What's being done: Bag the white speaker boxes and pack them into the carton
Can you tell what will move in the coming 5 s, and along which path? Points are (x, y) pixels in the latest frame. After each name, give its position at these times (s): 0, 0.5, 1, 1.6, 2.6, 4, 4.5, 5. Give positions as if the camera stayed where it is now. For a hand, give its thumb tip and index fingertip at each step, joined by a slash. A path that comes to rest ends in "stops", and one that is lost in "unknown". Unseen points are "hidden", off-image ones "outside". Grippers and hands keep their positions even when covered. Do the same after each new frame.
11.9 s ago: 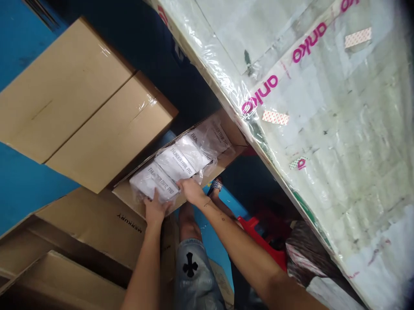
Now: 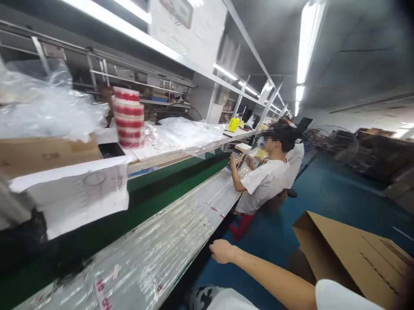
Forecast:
clear plastic bag: (184, 132) (184, 132) (184, 132) (181, 134) (180, 123) hidden (201, 182) (195, 221)

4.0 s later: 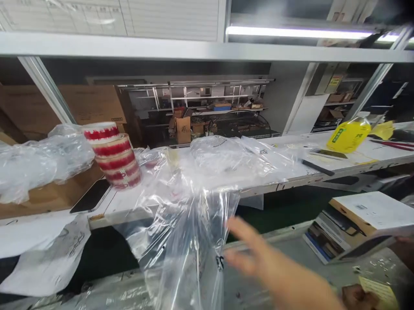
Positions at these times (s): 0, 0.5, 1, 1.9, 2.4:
clear plastic bag: hidden (194, 288) outside outside outside
right hand: (239, 277)/(225, 234) outside unknown

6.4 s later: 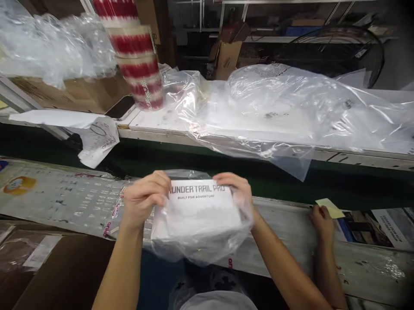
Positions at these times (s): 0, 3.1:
right hand: (234, 192)/(224, 189) (242, 123)/(243, 124)

